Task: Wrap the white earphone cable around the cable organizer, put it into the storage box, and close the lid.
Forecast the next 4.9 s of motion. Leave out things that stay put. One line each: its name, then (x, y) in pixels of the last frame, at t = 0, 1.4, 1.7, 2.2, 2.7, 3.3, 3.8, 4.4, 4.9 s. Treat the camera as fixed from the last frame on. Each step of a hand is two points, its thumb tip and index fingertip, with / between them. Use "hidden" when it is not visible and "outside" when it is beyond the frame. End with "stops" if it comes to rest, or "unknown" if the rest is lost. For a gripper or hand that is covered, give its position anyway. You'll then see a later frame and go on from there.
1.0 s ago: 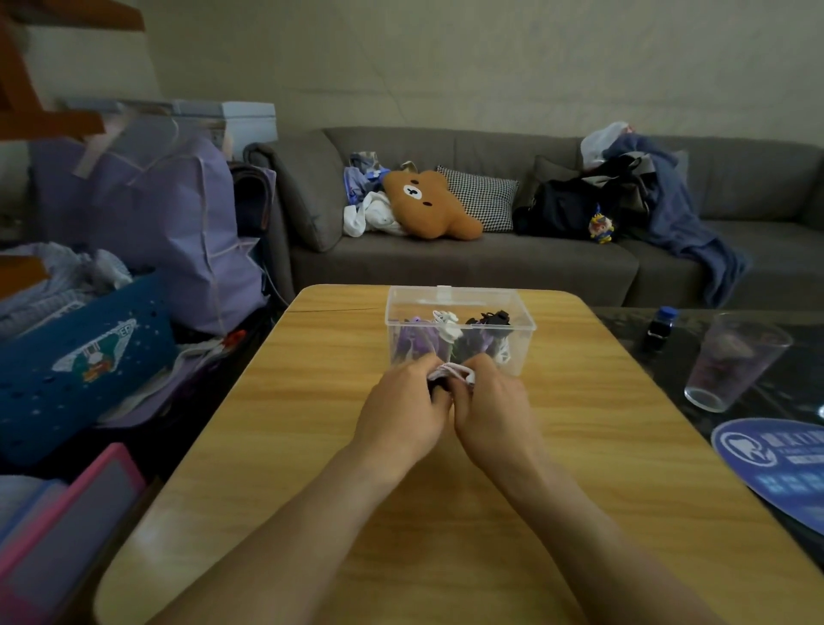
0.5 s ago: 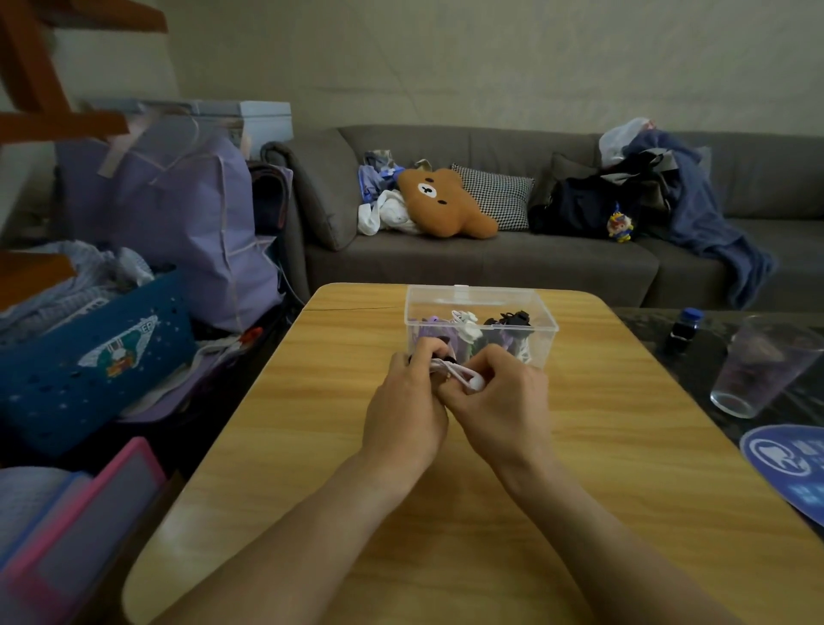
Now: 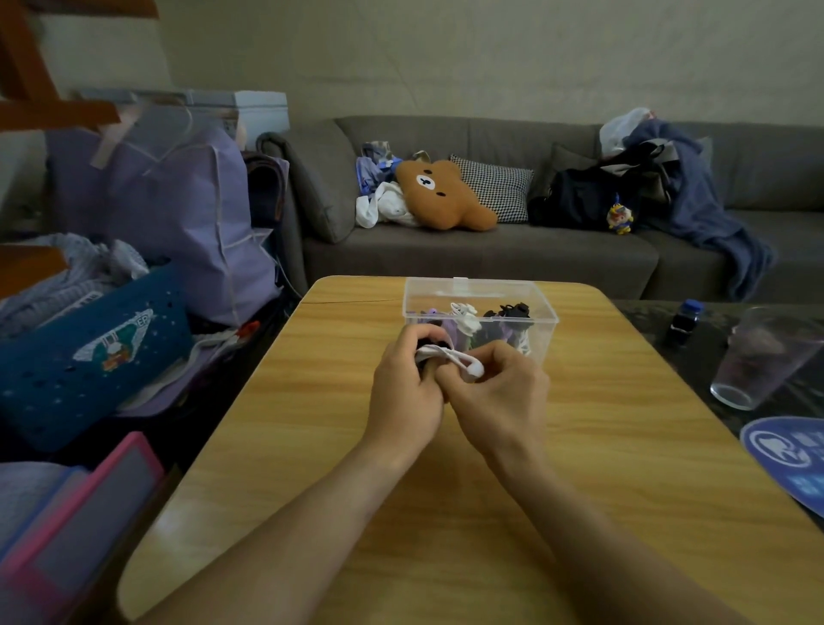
white earphones wound on black cable organizer: (444, 360) (457, 369) (467, 379) (452, 351) (435, 325) (439, 327) (434, 341) (478, 310) (450, 295)
clear plastic storage box with hinged lid: (479, 326) (479, 326) (479, 326) (479, 326) (479, 326) (479, 326) (479, 326) (479, 326) (452, 332)
left hand: (442, 363)/(450, 332) (457, 353)/(463, 368) (470, 359)/(481, 379) (478, 342)/(449, 320) (434, 306)/(457, 313) (435, 326)/(432, 294) (438, 345)/(427, 337) (416, 323)/(389, 282) (430, 334)/(429, 336)
right hand: (441, 368)/(454, 370) (468, 374)/(461, 356) (487, 378)/(477, 353) (484, 340)/(477, 335) (456, 350)/(444, 355) (455, 355)/(454, 341) (467, 360)/(461, 344) (500, 324)/(501, 317) (446, 298)/(446, 280)

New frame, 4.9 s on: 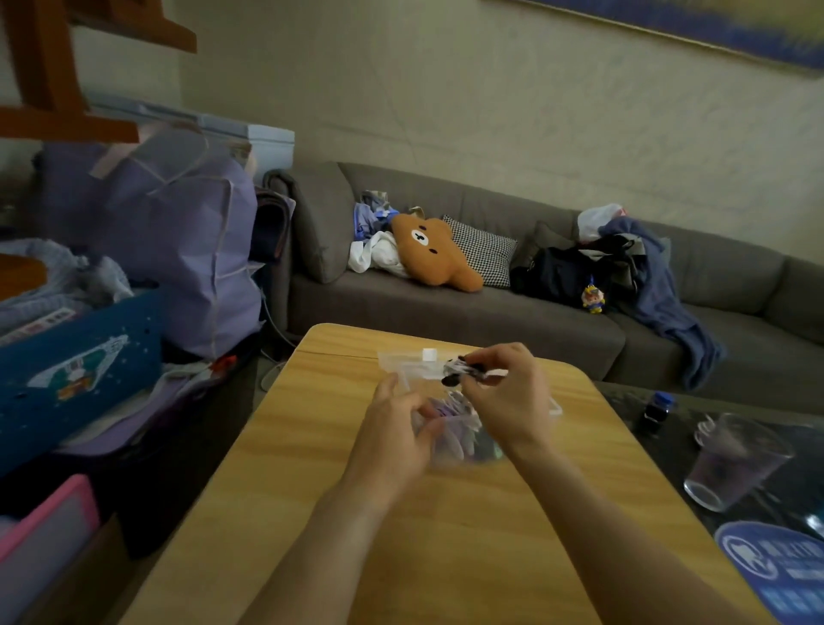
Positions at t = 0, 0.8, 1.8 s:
white earphones wound on black cable organizer: (461, 371) (428, 410) hidden
left hand: (446, 415)/(444, 417) (409, 389)/(410, 375) (425, 371)/(410, 348)
right hand: (461, 376)/(464, 360) (560, 410)/(533, 408) (492, 430)/(484, 396)

